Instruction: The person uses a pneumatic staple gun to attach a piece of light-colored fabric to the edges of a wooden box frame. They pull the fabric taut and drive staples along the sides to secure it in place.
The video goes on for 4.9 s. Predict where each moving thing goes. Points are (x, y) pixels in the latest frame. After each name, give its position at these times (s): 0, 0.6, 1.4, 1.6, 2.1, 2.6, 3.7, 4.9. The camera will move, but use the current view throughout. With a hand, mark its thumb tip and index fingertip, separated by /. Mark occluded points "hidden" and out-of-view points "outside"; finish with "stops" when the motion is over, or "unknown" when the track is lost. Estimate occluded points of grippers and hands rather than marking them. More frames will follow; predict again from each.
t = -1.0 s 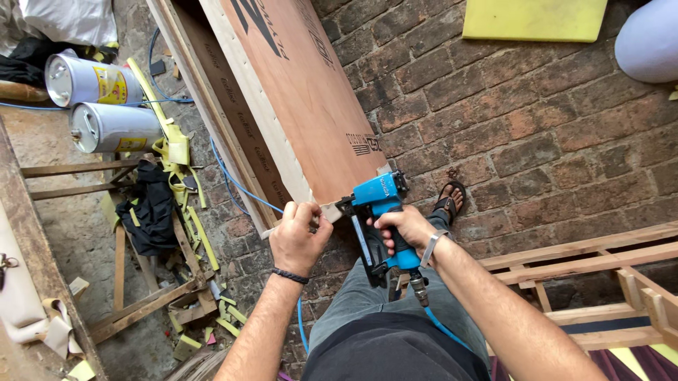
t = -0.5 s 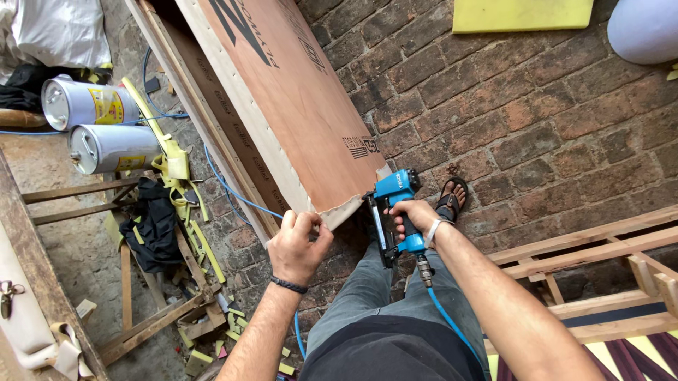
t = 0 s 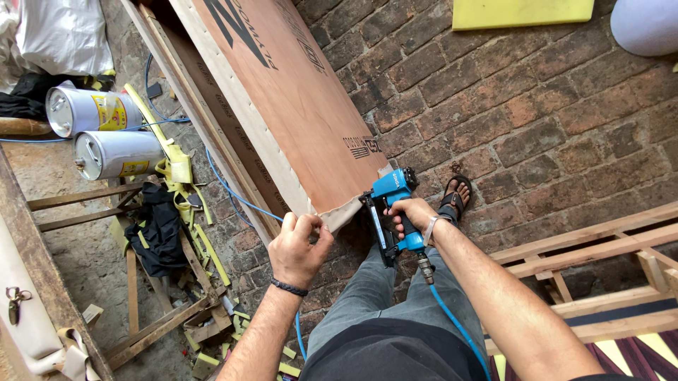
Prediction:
blue pneumatic staple gun: (393, 205) (387, 208) (393, 259) (372, 262) (351, 253) (339, 228) (327, 230) (304, 269)
hinged plywood box lid: (288, 95) (285, 96) (218, 99) (226, 83) (281, 106) (272, 108) (229, 104) (203, 98)
cream fabric edging: (257, 125) (252, 117) (241, 110) (254, 101) (319, 115) (316, 112) (277, 117) (248, 105)
left hand: (325, 225)/(317, 224) (326, 226)/(318, 227) (291, 244)/(286, 216) (321, 251)/(312, 214) (338, 200)/(338, 198) (332, 195)/(323, 188) (310, 207)/(302, 192) (297, 205)/(298, 208)
right hand: (391, 210)/(387, 213) (389, 217)/(381, 220) (368, 272)/(382, 254) (357, 284)/(389, 263) (354, 277)/(358, 240) (342, 253)/(344, 221) (329, 259)/(336, 228) (304, 281)/(311, 268)

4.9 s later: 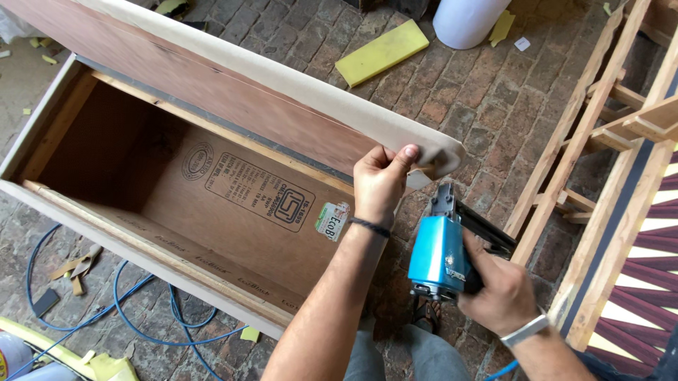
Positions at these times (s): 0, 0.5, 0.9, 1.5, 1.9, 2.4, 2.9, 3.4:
blue pneumatic staple gun: (447, 249) (404, 202) (404, 207) (399, 205) (445, 255) (452, 236) (446, 227) (427, 222)
hinged plywood box lid: (238, 93) (231, 74) (248, 80) (254, 85) (265, 85) (269, 85) (268, 87) (257, 86)
cream fabric edging: (291, 85) (284, 81) (293, 85) (299, 87) (306, 87) (309, 89) (308, 89) (301, 87)
left hand: (412, 144)/(407, 158) (414, 145)/(405, 158) (412, 145)/(396, 164) (406, 144)/(391, 161) (441, 186)/(430, 162) (435, 155)/(423, 158) (431, 152)/(407, 154) (353, 196)/(343, 201)
right hand: (452, 274)/(463, 225) (382, 225)/(422, 192) (385, 224)/(428, 192) (383, 225)/(422, 193) (450, 272)/(471, 231) (470, 252)/(471, 205) (474, 248)/(467, 205) (463, 250)/(441, 204)

